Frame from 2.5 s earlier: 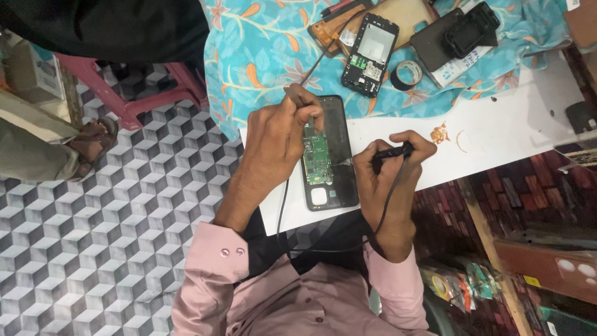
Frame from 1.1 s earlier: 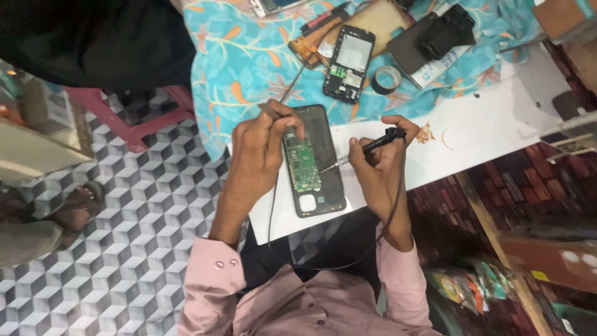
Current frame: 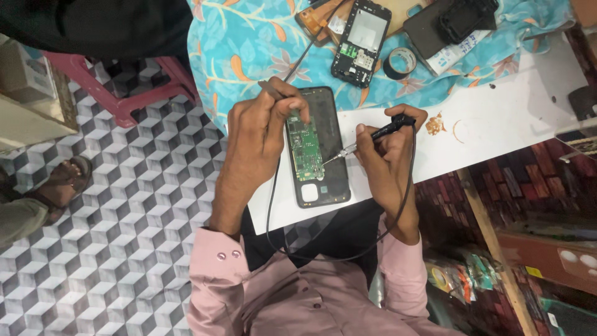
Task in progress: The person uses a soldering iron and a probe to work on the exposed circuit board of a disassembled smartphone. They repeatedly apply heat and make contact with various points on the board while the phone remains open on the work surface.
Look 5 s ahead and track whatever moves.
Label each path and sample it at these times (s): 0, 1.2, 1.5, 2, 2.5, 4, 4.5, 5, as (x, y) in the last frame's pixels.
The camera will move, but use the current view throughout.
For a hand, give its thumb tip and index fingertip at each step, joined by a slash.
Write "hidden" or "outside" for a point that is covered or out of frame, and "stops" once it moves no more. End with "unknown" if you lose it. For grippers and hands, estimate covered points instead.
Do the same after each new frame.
metal tweezers: (274, 93) (274, 94) (274, 94) (269, 92) (279, 100) (281, 105) (279, 104) (285, 105)
left hand: (292, 95)/(294, 102) (292, 96)/(297, 108) (291, 96)/(295, 111) (289, 92)/(297, 97) (294, 100)/(302, 103) (292, 107)/(297, 117) (292, 105)/(289, 123) (294, 107)/(303, 118)
right hand: (359, 129)/(380, 120) (361, 129)/(363, 143) (368, 136)/(380, 130) (367, 133)/(391, 119) (365, 134)/(388, 120) (362, 129)/(389, 116) (368, 131)/(394, 118) (367, 133)/(393, 123)

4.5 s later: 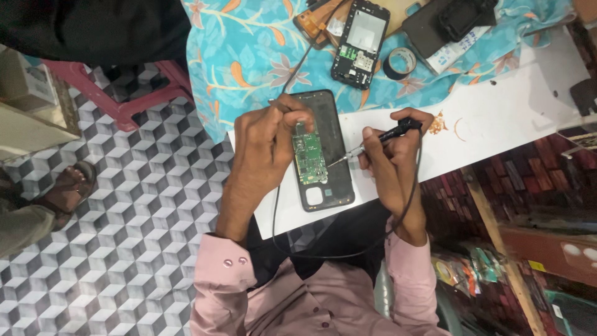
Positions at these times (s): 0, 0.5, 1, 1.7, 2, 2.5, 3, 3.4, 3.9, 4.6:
left hand: (295, 108)/(292, 125) (297, 109)/(306, 120) (297, 111)/(304, 121) (295, 110)/(305, 114) stops
right hand: (370, 132)/(395, 118) (369, 133)/(395, 123) (375, 135)/(394, 123) (372, 135)/(371, 148) (372, 126)/(369, 142) (365, 130)/(364, 149) (371, 130)/(386, 123) (366, 133)/(369, 158) (369, 130)/(377, 133) (367, 133)/(370, 154)

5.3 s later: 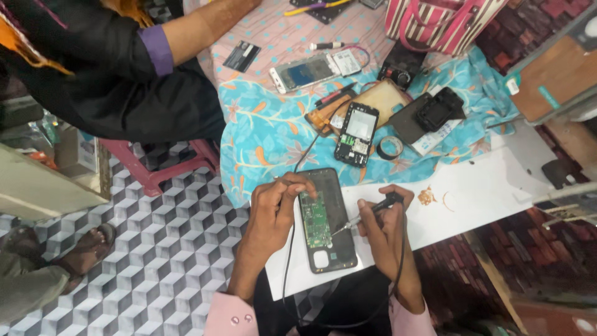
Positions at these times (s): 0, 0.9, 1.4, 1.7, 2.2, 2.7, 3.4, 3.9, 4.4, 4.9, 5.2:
metal tweezers: (288, 182) (286, 174) (289, 170) (292, 176) (299, 182) (286, 180) (280, 178) stops
left hand: (297, 181)/(305, 188) (298, 176)/(298, 160) (297, 169)/(306, 170) (301, 175)/(307, 174) (308, 183)/(308, 188) (299, 177)/(296, 162) (284, 176)/(290, 171) (281, 177)/(287, 175) (285, 177)/(293, 178) stops
right hand: (363, 204)/(375, 199) (363, 202)/(365, 215) (358, 210)/(362, 229) (359, 207)/(360, 228) (361, 207)/(366, 233) (358, 207)/(361, 218) (361, 209)/(365, 223) (362, 210)/(377, 200) (361, 207)/(366, 214) stops

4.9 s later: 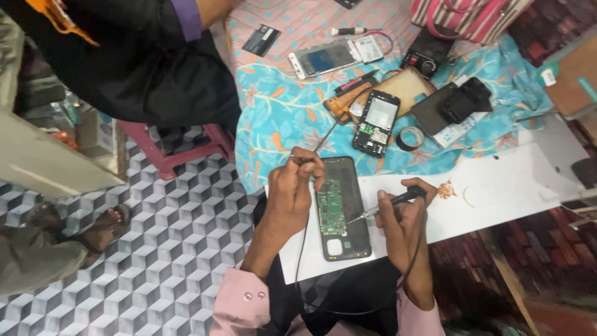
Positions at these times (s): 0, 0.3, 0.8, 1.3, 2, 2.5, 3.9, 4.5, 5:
metal tweezers: (301, 161) (302, 162) (299, 165) (301, 163) (301, 166) (303, 167) (298, 167) (284, 162) (299, 174)
left hand: (309, 160)/(318, 166) (310, 161)/(317, 166) (310, 161)/(318, 169) (310, 161)/(318, 168) (309, 161)/(317, 170) (313, 161)/(320, 174) (306, 162)/(314, 171) (294, 161)/(302, 160) (308, 168)/(311, 165)
right hand: (382, 197)/(388, 198) (379, 194)/(384, 200) (374, 188)/(381, 199) (378, 196)/(398, 184) (378, 197)/(379, 207) (384, 191)/(406, 181) (379, 196)/(394, 195) (381, 201)/(404, 194) (374, 199)/(390, 195)

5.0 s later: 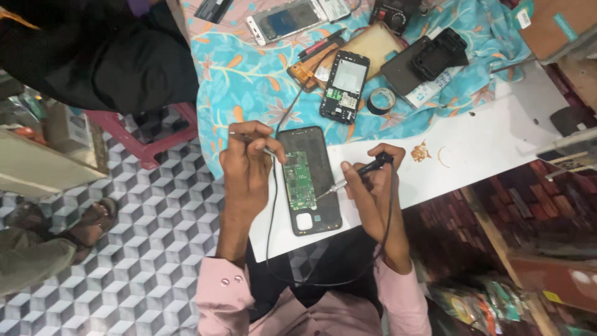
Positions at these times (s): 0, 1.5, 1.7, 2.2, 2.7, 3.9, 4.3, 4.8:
metal tweezers: (252, 141) (254, 139) (256, 139) (234, 178) (233, 175) (238, 175) stops
left hand: (260, 133)/(266, 130) (266, 137)/(269, 145) (266, 138)/(270, 146) (240, 170)/(247, 161) (228, 170)/(239, 160) (236, 166)/(245, 164) (231, 169)/(242, 166) (233, 168)/(242, 167)
right hand: (340, 163)/(357, 157) (340, 160)/(366, 149) (341, 161)/(366, 149) (339, 162)/(365, 151) (340, 164)/(366, 152) (343, 164)/(369, 154) (341, 165)/(369, 156) (347, 158)/(374, 150)

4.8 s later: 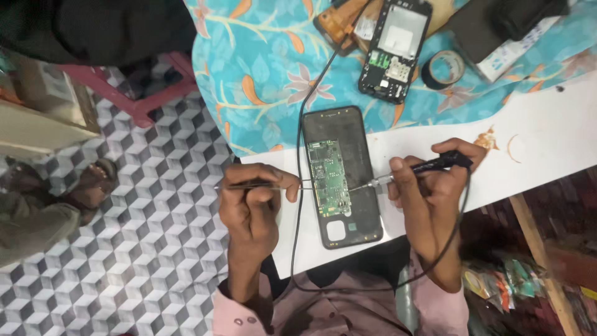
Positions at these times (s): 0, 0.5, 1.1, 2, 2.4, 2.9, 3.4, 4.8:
black-handled soldering iron: (410, 170) (405, 175) (404, 184) (395, 191) (400, 192) (401, 189) (401, 192) (400, 166)
left hand: (259, 181)/(269, 179) (265, 185)/(271, 193) (257, 192)/(272, 187) (253, 178)/(268, 177) (242, 182)/(257, 180) (251, 185)/(260, 180) (247, 186)/(259, 180) (255, 174)/(264, 180)
right hand: (395, 164)/(431, 155) (388, 168)/(385, 189) (387, 174)/(417, 171) (383, 187)/(390, 202) (386, 183)/(386, 216) (386, 181)/(394, 193) (385, 183)/(383, 211) (384, 155)/(405, 160)

